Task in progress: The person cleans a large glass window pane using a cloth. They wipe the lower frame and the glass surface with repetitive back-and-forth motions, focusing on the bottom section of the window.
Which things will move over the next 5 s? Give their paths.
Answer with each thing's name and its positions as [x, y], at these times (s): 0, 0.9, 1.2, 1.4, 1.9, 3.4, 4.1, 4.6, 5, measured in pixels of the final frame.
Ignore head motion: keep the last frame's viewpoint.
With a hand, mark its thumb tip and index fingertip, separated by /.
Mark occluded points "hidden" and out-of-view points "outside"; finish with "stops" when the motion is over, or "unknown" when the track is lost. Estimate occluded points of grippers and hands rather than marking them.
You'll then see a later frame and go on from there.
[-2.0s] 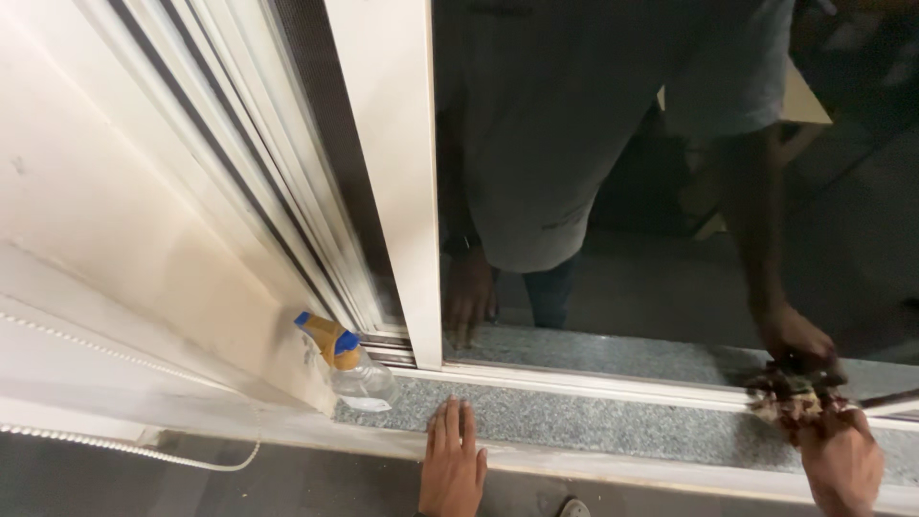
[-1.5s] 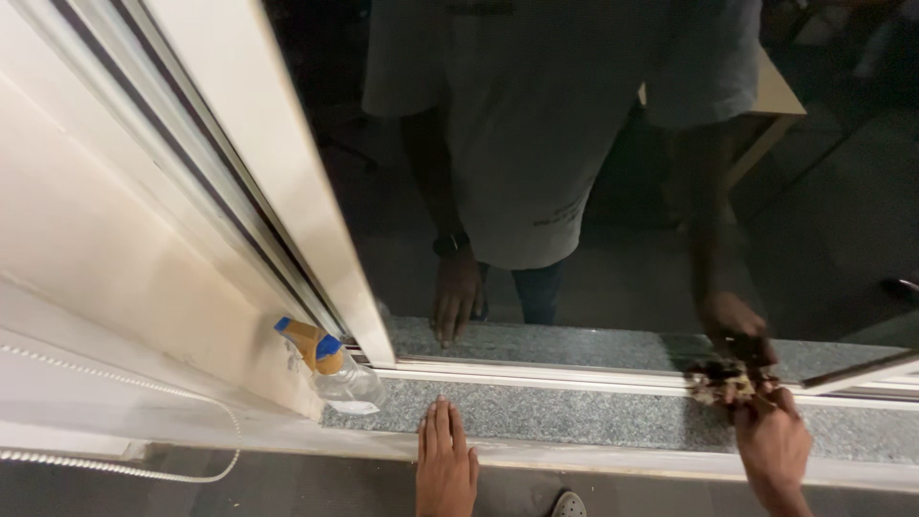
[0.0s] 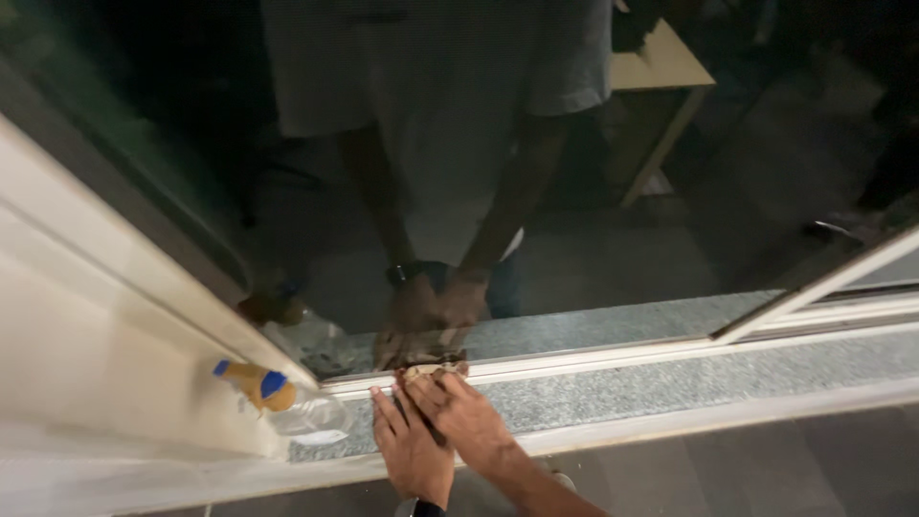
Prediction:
crumpled beige and pink cloth: [431, 373] [671, 362] [604, 379] [547, 389] [401, 404] [423, 380] [309, 393] [490, 369] [577, 352]
left hand: [446, 418]/[398, 383] [396, 424]/[348, 396] [387, 428]/[339, 398] [380, 434]/[333, 402] [450, 429]/[414, 398] [451, 405]/[424, 379] [335, 391]/[333, 391] [517, 407]/[507, 372] [606, 420]/[595, 369]
right hand: [436, 415]/[407, 380] [675, 363]/[666, 342] [613, 378]/[609, 360] [557, 395]/[551, 362] [431, 414]/[399, 391] [547, 400]/[521, 366] [548, 407]/[524, 378] [546, 404]/[524, 380] [582, 400]/[573, 366]

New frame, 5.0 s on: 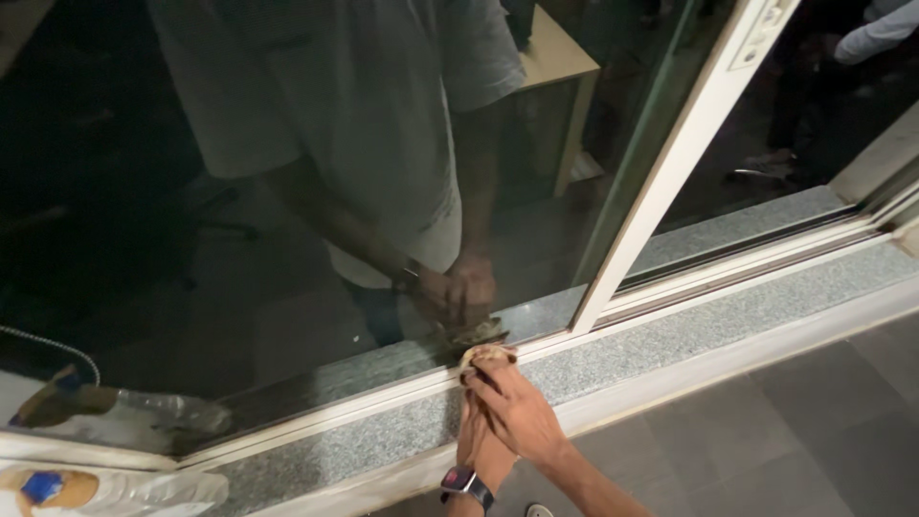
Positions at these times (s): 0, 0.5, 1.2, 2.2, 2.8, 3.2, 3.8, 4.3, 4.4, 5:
crumpled beige and pink cloth: [487, 358] [541, 339] [336, 425] [164, 477] [389, 406] [505, 356] [539, 348] [529, 350] [519, 352] [384, 403]
left hand: [524, 418]/[505, 371] [534, 389]/[545, 347] [341, 440]/[348, 445] [230, 459]/[196, 468] [432, 432]/[398, 405] [527, 388]/[515, 363] [544, 381]/[551, 343] [521, 378]/[526, 346] [508, 383]/[515, 354] [387, 421]/[380, 410]
right hand: [486, 405]/[472, 374] [589, 342]/[602, 319] [546, 359]/[585, 324] [553, 370]/[585, 330] [547, 375]/[580, 327] [557, 379]/[574, 323] [549, 373]/[574, 326] [554, 379]/[571, 328] stops

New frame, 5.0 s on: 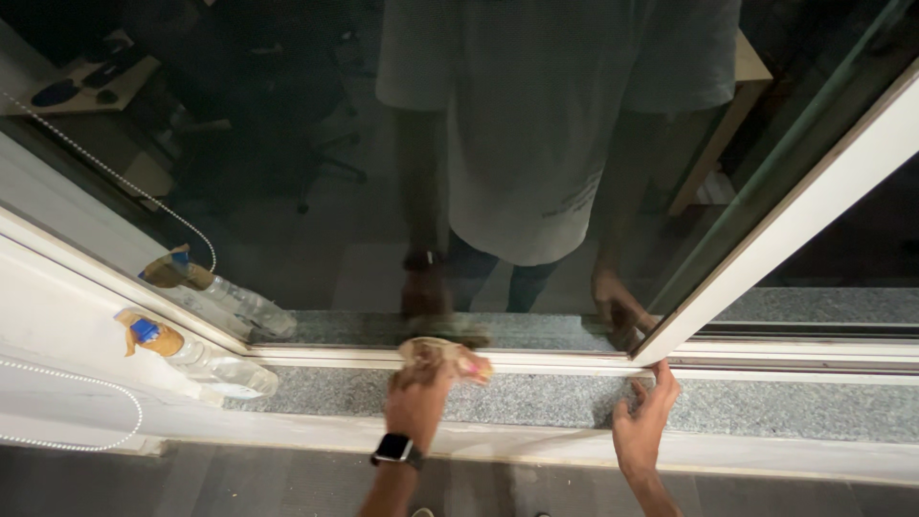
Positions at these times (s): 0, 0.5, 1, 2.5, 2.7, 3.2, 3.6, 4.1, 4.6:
crumpled beige and pink cloth: [444, 359] [345, 353] [244, 307] outside hidden hidden hidden [242, 122] [721, 264]
left hand: [442, 376]/[438, 364] [361, 370]/[354, 350] [251, 309]/[236, 304] outside outside unknown
right hand: [625, 404]/[662, 352] [625, 404]/[663, 353] [630, 401]/[676, 362] [617, 397]/[715, 377] [612, 398]/[711, 379] [609, 400]/[703, 381] [612, 397]/[708, 380] [611, 393]/[700, 372] [622, 397]/[715, 376]

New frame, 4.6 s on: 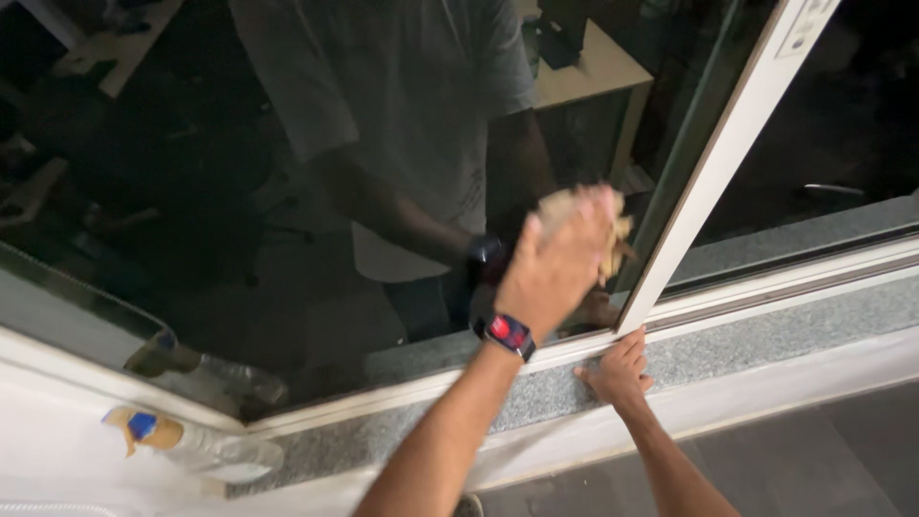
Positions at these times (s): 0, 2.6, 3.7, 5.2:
crumpled beige and pink cloth: [586, 230] hidden [295, 283] [115, 349]
right hand: [574, 371]/[643, 331] [581, 374]/[644, 333] [573, 380]/[627, 338] [572, 381]/[624, 340]

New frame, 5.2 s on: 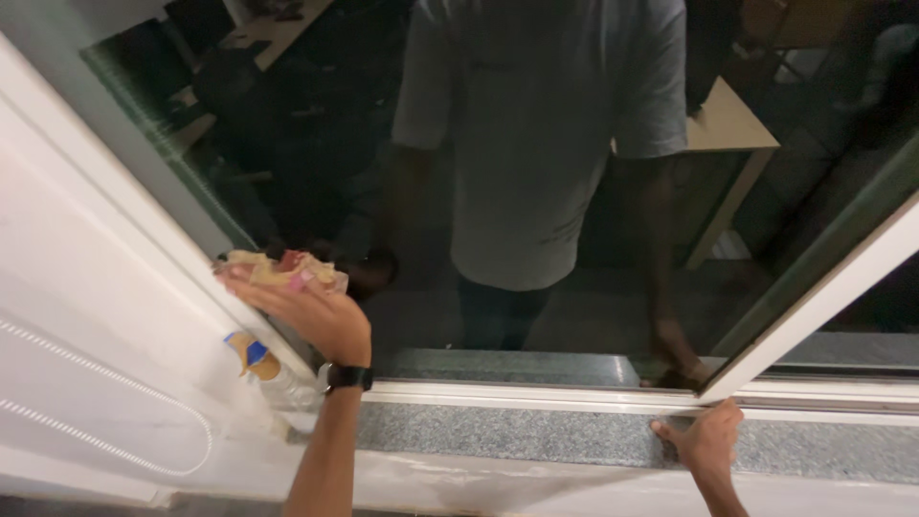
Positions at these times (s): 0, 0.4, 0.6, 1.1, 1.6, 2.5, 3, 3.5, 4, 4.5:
crumpled beige and pink cloth: [283, 273] [388, 185] [513, 292] [542, 371] [605, 359] [593, 313] [797, 183] [584, 265] [736, 61] [625, 120]
left hand: [292, 268]/[227, 270] [423, 212]/[353, 183] [527, 310]/[511, 270] [543, 393]/[558, 361] [586, 388]/[623, 357] [605, 343]/[592, 288] [484, 341]/[476, 295] [485, 386]/[470, 333] [459, 403]/[406, 391] [459, 390]/[378, 391]
right hand: [653, 425]/[724, 397] [659, 416]/[741, 399] [662, 413]/[745, 396] [668, 415]/[741, 396] [685, 423]/[747, 391] [662, 415]/[707, 391] [708, 239]/[813, 196] [556, 314]/[543, 269] [572, 113]/[597, 18] [553, 208]/[556, 138]

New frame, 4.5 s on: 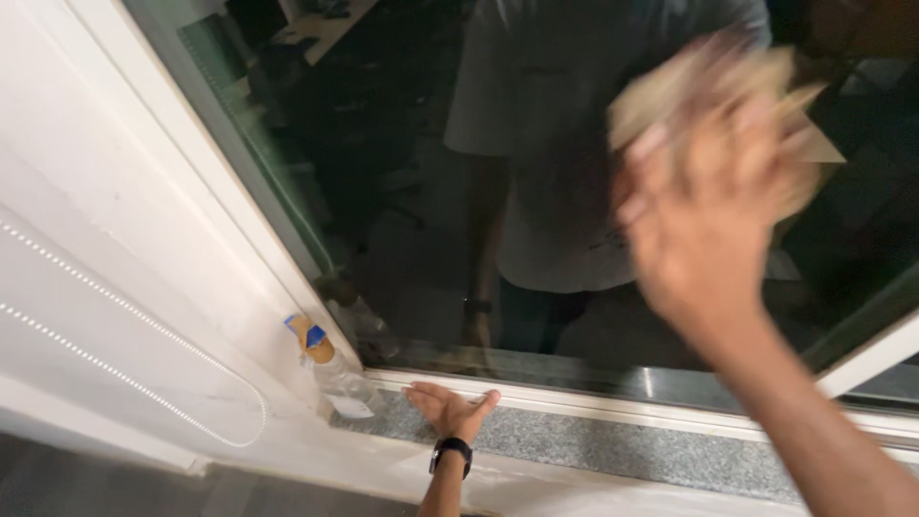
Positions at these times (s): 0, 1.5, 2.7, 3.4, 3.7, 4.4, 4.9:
crumpled beige and pink cloth: [714, 122] [813, 88] hidden outside [785, 11] [560, 331] outside
right hand: [628, 207]/[639, 138] [724, 144]/[766, 60] unknown

